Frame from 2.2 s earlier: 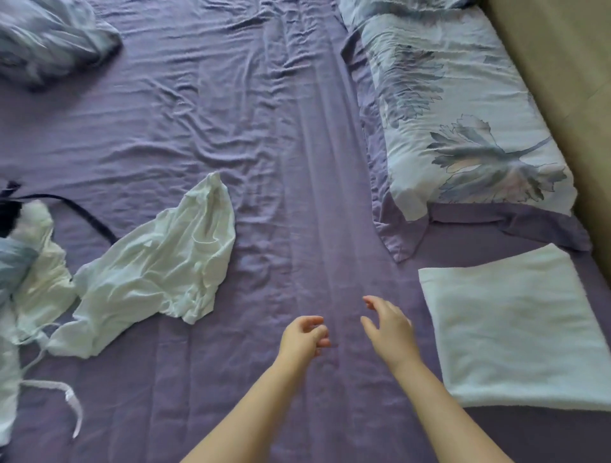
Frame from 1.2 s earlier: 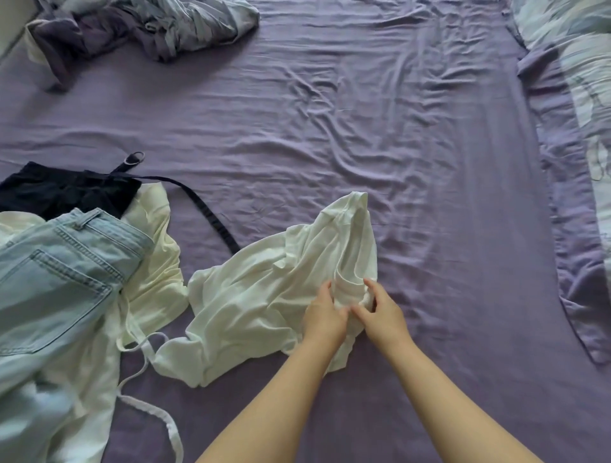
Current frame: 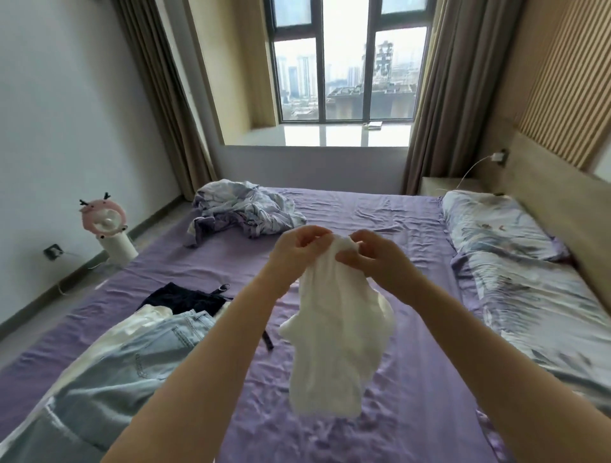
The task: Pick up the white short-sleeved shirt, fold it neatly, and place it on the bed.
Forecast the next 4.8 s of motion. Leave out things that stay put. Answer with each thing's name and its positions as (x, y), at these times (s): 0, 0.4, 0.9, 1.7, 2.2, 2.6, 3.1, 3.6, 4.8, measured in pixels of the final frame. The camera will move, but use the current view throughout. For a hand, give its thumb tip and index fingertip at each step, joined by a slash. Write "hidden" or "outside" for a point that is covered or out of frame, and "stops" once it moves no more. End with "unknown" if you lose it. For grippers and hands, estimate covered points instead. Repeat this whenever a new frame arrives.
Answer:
white short-sleeved shirt: (336, 327) (373, 335) (339, 328) (341, 333) (336, 351) (318, 322) (316, 334) (377, 375) (322, 420)
left hand: (329, 239)/(333, 236) (343, 245)/(336, 252) (358, 186)/(348, 188) (328, 202)/(333, 188) (335, 161)/(335, 167) (255, 166)/(252, 175) (235, 195)/(223, 221) (275, 280)/(278, 260) (273, 341)/(262, 349)
right hand: (336, 256)/(344, 249) (360, 210)/(381, 218) (372, 197)/(376, 194) (348, 191)/(341, 181) (357, 241)/(353, 232) (401, 245)/(403, 247) (409, 243)/(420, 246) (428, 238)/(473, 253) (394, 363)/(403, 375)

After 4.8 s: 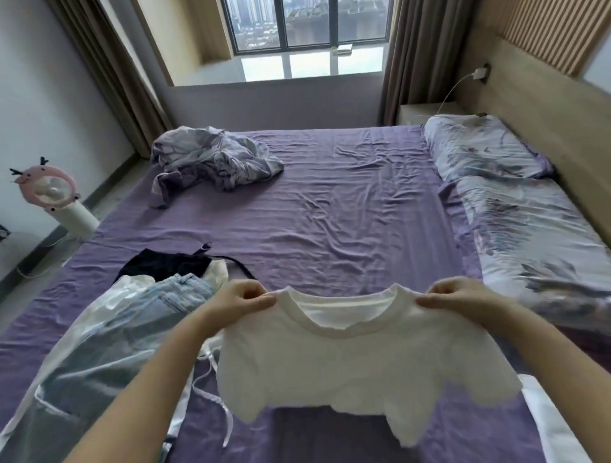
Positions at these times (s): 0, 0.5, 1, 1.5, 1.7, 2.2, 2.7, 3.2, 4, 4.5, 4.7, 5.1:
white short-sleeved shirt: (348, 370) (337, 370) (348, 326) (347, 330) (351, 333) (349, 335) (348, 342) (338, 333) (339, 334) (345, 337) (344, 341) (346, 343)
left hand: (279, 297)/(267, 307) (297, 312)/(294, 318) (309, 275)/(307, 274) (379, 300)/(390, 294) (393, 290)/(408, 281) (393, 301)/(397, 288) (303, 306)/(308, 299) (282, 307)/(278, 307) (282, 312)/(280, 312) (264, 310)/(264, 319) (279, 349)/(276, 354) (290, 391)/(283, 375)
right hand: (413, 300)/(423, 311) (395, 326)/(396, 328) (391, 282)/(389, 279) (405, 312)/(415, 313) (410, 314)/(415, 308) (419, 320)/(420, 302) (343, 305)/(339, 294) (293, 287)/(289, 278) (290, 328)/(297, 321) (286, 349)/(292, 323) (300, 358)/(304, 337) (383, 409)/(390, 393)

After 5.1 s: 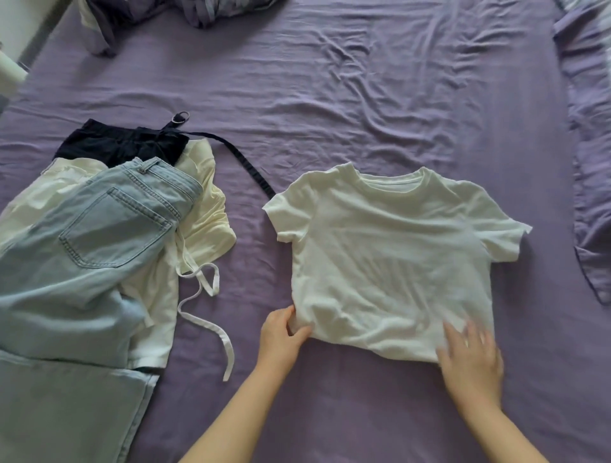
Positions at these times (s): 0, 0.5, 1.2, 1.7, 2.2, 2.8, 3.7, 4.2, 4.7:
white short-sleeved shirt: (391, 267) (397, 276) (393, 295) (390, 327) (386, 334) (382, 327) (384, 282) (386, 276) (385, 274)
left hand: (310, 326)/(299, 304) (306, 325)/(300, 316) (278, 312)/(282, 320) (303, 388)/(299, 379) (272, 401)/(260, 375) (356, 409)/(345, 424) (461, 265)/(452, 250) (480, 249)/(486, 238) (403, 259)/(408, 243)
right hand: (438, 353)/(447, 333) (457, 362)/(462, 358) (502, 352)/(514, 352) (494, 423)/(499, 414) (506, 455)/(522, 439) (455, 445)/(439, 423) (497, 226)/(539, 224) (494, 243)/(518, 236) (456, 234)/(462, 213)

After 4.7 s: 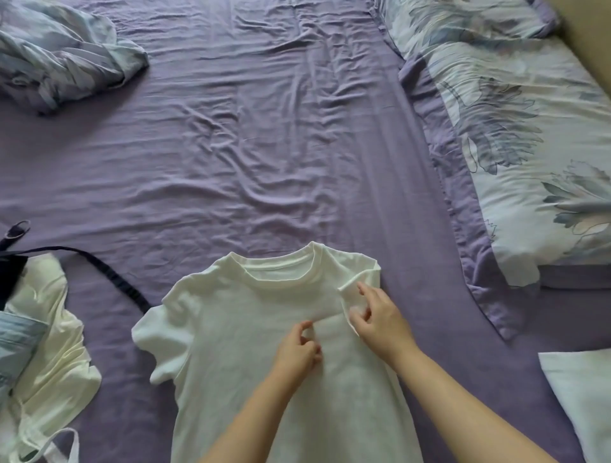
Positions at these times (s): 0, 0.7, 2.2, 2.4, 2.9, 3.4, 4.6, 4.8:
white short-sleeved shirt: (286, 382) (291, 388) (275, 392) (293, 391) (304, 417) (304, 417) (285, 363) (282, 340)
left hand: (309, 348)/(313, 323) (232, 374)/(237, 342) (173, 325)/(162, 309) (199, 332)/(204, 309) (196, 441)/(182, 390) outside (167, 354)/(172, 350) (166, 314)/(169, 308)
right hand: (353, 310)/(355, 281) (347, 325)/(346, 284) (223, 373)/(234, 325) (237, 406)/(269, 385) outside/(261, 412) outside (330, 330)/(334, 339) (318, 277)/(318, 280)

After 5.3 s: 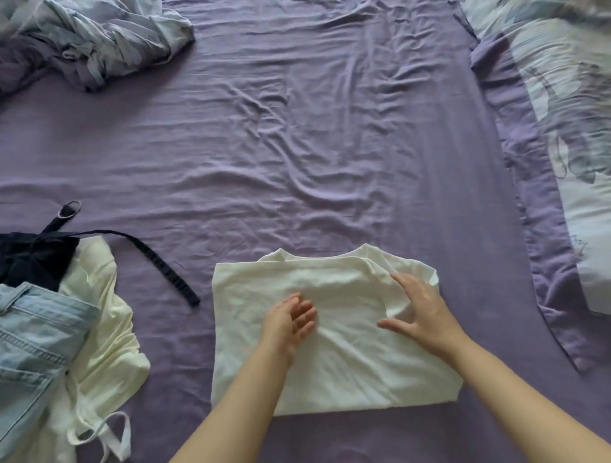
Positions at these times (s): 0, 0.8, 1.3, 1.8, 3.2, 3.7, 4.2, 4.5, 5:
white short-sleeved shirt: (329, 334) (321, 334) (324, 334) (293, 345) (286, 344) (448, 297) (475, 259) (472, 257) (472, 263)
left hand: (296, 300)/(301, 296) (405, 380)/(406, 350) (412, 342)/(404, 323) (318, 296)/(349, 288) (240, 304)/(265, 313) (403, 258)/(416, 260) (458, 253)/(428, 257) (451, 288)/(432, 284) (441, 345)/(423, 334)
right hand: (381, 322)/(388, 275) (434, 373)/(439, 353) (438, 341)/(446, 329) (345, 342)/(357, 275) (320, 328)/(317, 317) (500, 272)/(496, 246) (511, 291)/(528, 260) (527, 295)/(527, 266) (485, 333)/(476, 310)

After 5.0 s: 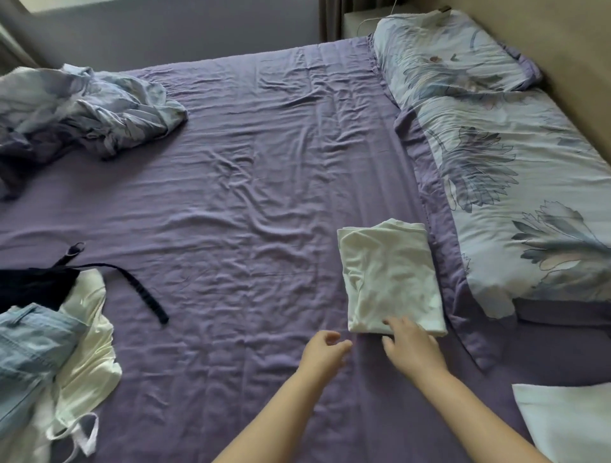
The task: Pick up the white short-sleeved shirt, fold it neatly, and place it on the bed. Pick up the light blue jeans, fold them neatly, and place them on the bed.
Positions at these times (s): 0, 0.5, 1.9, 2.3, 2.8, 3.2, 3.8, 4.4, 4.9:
light blue jeans: (29, 363) (29, 363) outside outside outside outside outside outside outside
left hand: (349, 341)/(340, 336) (210, 446)/(208, 448) outside outside unknown
right hand: (384, 330)/(383, 314) (258, 417)/(261, 404) outside outside unknown

